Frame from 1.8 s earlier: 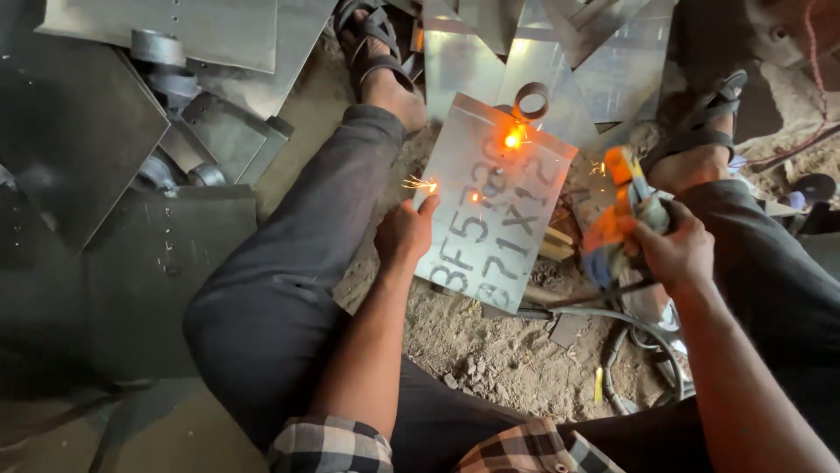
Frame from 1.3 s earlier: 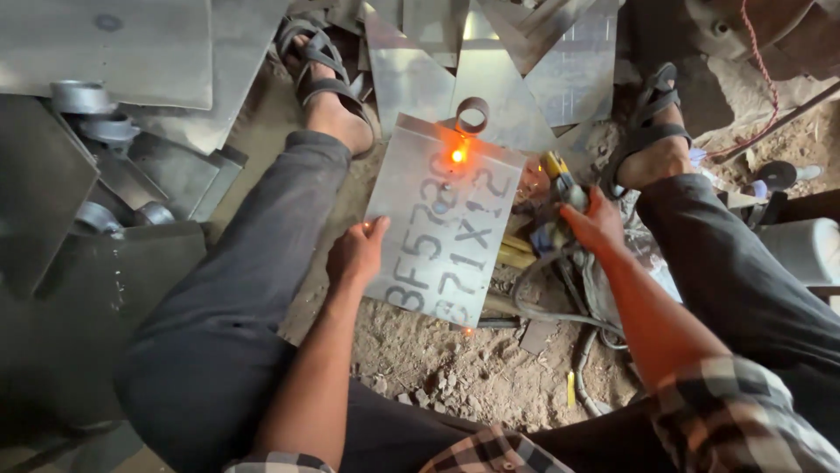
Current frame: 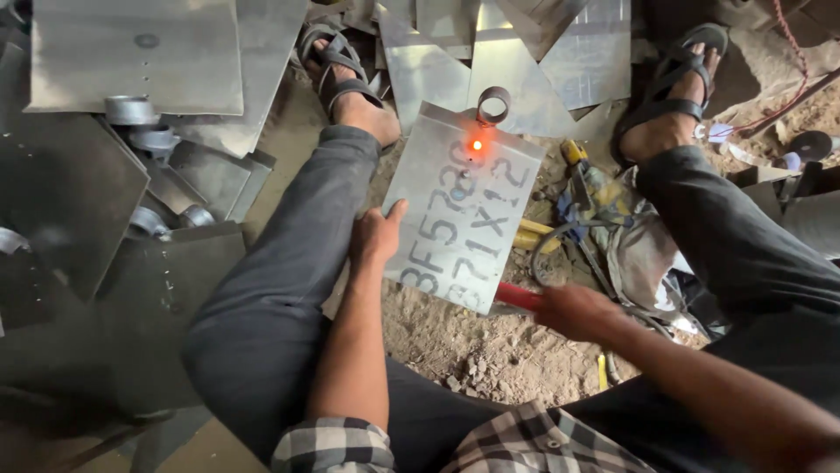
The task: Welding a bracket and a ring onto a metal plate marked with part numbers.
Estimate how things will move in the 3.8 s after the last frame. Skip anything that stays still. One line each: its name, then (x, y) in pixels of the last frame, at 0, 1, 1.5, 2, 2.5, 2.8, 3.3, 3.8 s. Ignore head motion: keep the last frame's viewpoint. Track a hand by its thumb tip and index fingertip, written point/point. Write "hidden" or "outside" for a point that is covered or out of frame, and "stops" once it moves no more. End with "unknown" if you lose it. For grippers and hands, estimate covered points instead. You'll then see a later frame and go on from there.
hammer with red-taped wooden handle: (528, 300) (527, 184) (701, 166) (598, 162) (556, 185) (690, 138) (555, 170) (530, 186)
left hand: (404, 201)/(384, 215) (413, 212)/(396, 237) (413, 216)/(403, 243) (417, 214)/(410, 243) (424, 212)/(405, 233) (418, 217)/(413, 250) (421, 216)/(409, 243) (421, 224)/(409, 252)
right hand: (536, 317)/(542, 311) (519, 184)/(530, 213) (656, 177)/(612, 197) (602, 174)/(602, 195) (535, 194)/(550, 225) (638, 168)/(623, 194) (546, 185)/(554, 195) (529, 180)/(542, 214)

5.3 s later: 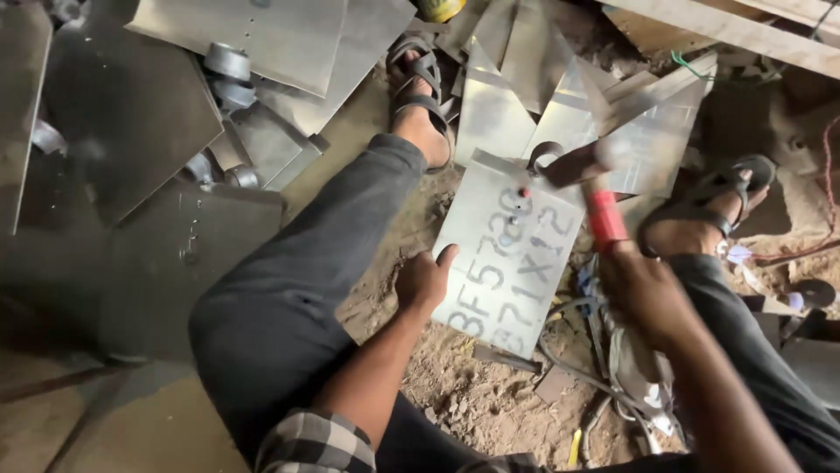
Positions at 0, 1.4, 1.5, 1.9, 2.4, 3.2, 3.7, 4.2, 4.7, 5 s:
metal plate with printed numbers and ring bracket: (507, 254) (509, 246) (510, 248) (501, 249) (502, 241) (509, 238) (498, 239) (501, 246) stops
hammer with red-taped wooden handle: (613, 244) (706, 256) (758, 282) (576, 270) (570, 259) (581, 252) (560, 257) (672, 259) (737, 250) (565, 244)
right hand: (625, 247)/(616, 278) (707, 266)/(665, 278) (748, 277)/(698, 286) (575, 268)/(576, 300) (570, 254)/(577, 285) (582, 252)/(576, 286) (550, 250)/(567, 283) (623, 262)/(644, 260) (755, 266)/(687, 289) (561, 246)/(573, 271)

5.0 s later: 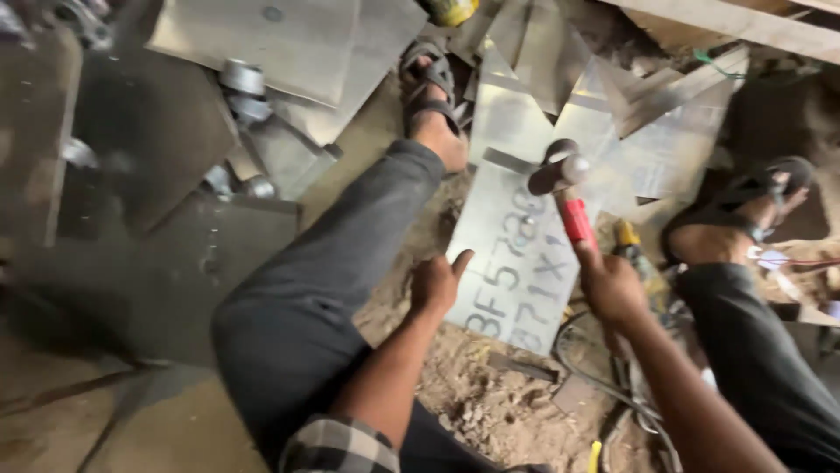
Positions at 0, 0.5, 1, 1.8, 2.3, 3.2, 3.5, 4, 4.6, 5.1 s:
metal plate with printed numbers and ring bracket: (518, 252) (522, 251) (517, 245) (515, 243) (519, 248) (507, 249) (516, 247) (522, 244) (529, 244) (591, 238)
hammer with red-taped wooden handle: (585, 247) (708, 275) (759, 287) (734, 279) (737, 271) (597, 268) (660, 312) (598, 301) (597, 270) (597, 270)
left hand: (471, 253)/(445, 276) (469, 252)/(450, 284) (468, 246)/(445, 273) (464, 245)/(441, 271) (468, 251)/(446, 282) (460, 246)/(436, 273) (466, 243)/(444, 266) (468, 241)/(443, 250) (467, 241)/(453, 268) (553, 267)/(544, 252)
right hand: (581, 250)/(594, 276) (712, 288)/(651, 273) (774, 299)/(709, 307) (629, 279)/(630, 292) (725, 274)/(679, 272) (579, 266)/(584, 290) (646, 320)/(651, 341) (599, 319)/(610, 309) (591, 289)/(578, 263) (639, 302)/(609, 275)

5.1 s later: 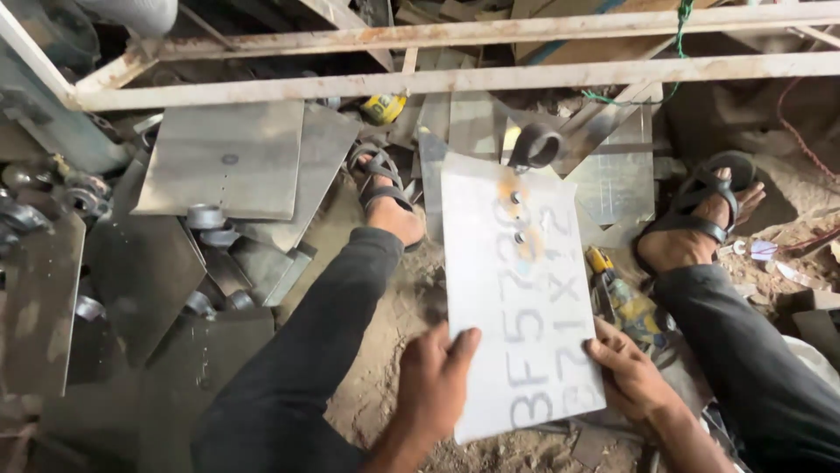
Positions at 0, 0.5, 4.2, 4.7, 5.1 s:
metal plate with printed numbers and ring bracket: (520, 292) (572, 313) (625, 345) (591, 329) (573, 317)
left hand: (476, 331)/(471, 317) (419, 142)/(398, 95) unknown
right hand: (588, 344)/(561, 321) (574, 332)/(555, 307) (608, 463)/(588, 450) (544, 374)/(528, 367) (542, 370)/(526, 364)

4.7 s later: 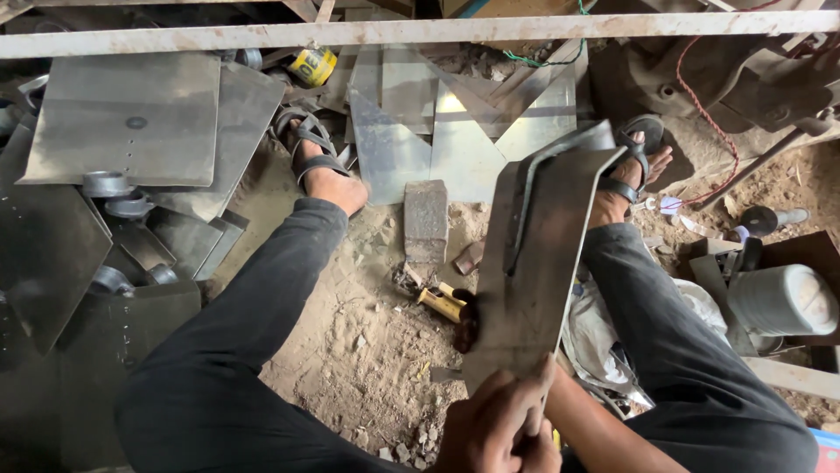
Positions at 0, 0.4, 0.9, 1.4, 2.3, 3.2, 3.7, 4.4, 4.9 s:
metal plate with printed numbers and ring bracket: (532, 276) (515, 266) (449, 266) (439, 278) (442, 283) (257, 282) (227, 289) (213, 301) (222, 300)
hammer with red-taped wooden handle: (470, 259) (470, 259) (470, 259) (470, 259) (470, 259) (470, 259) (408, 342) (399, 338) (434, 294)
right hand: (490, 320)/(475, 315) (487, 317)/(473, 313) (502, 305)/(497, 288) (491, 303)/(486, 290) (513, 313)/(483, 293) (534, 295)/(526, 290) (495, 326)/(502, 320) (503, 332)/(520, 303) (530, 289)/(541, 258)

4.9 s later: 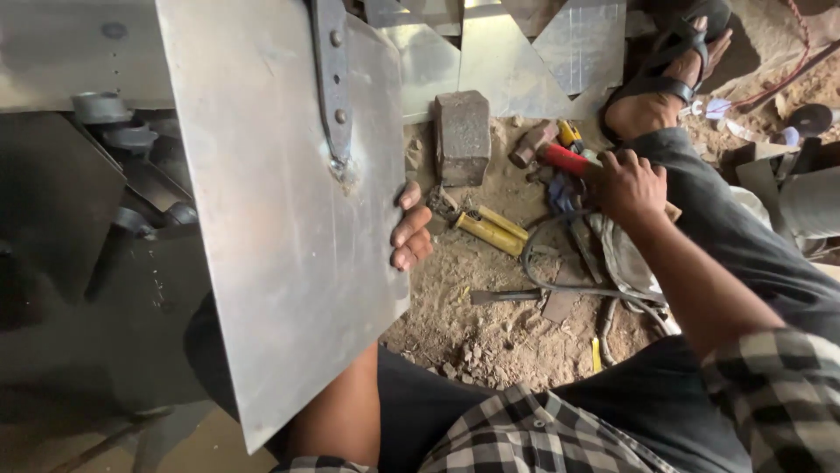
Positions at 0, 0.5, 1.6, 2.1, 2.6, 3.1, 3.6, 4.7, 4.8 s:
metal plate with printed numbers and ring bracket: (295, 210) (326, 215) (376, 212) (385, 210) (437, 217) (505, 216) (490, 197) (478, 187) (479, 184)
hammer with red-taped wooden handle: (588, 171) (620, 179) stops
small metal rivet: hidden hidden hidden (471, 135) (499, 138) hidden hidden hidden hidden
left hand: (336, 190)/(398, 206) (345, 210)/(411, 217) (396, 221)/(450, 243) (414, 226)/(469, 250) (422, 225)/(467, 242) (453, 226)/(466, 204) (441, 205)/(440, 187) (447, 189)/(423, 186) (446, 187)/(424, 183)
right hand: (587, 194)/(599, 159) (536, 266)/(537, 259) (540, 229)/(539, 223) (492, 144)/(497, 141) (517, 142)/(512, 138) (529, 141)/(522, 130) (612, 91)/(525, 93) (562, 105)/(505, 119) (559, 104)/(503, 119)

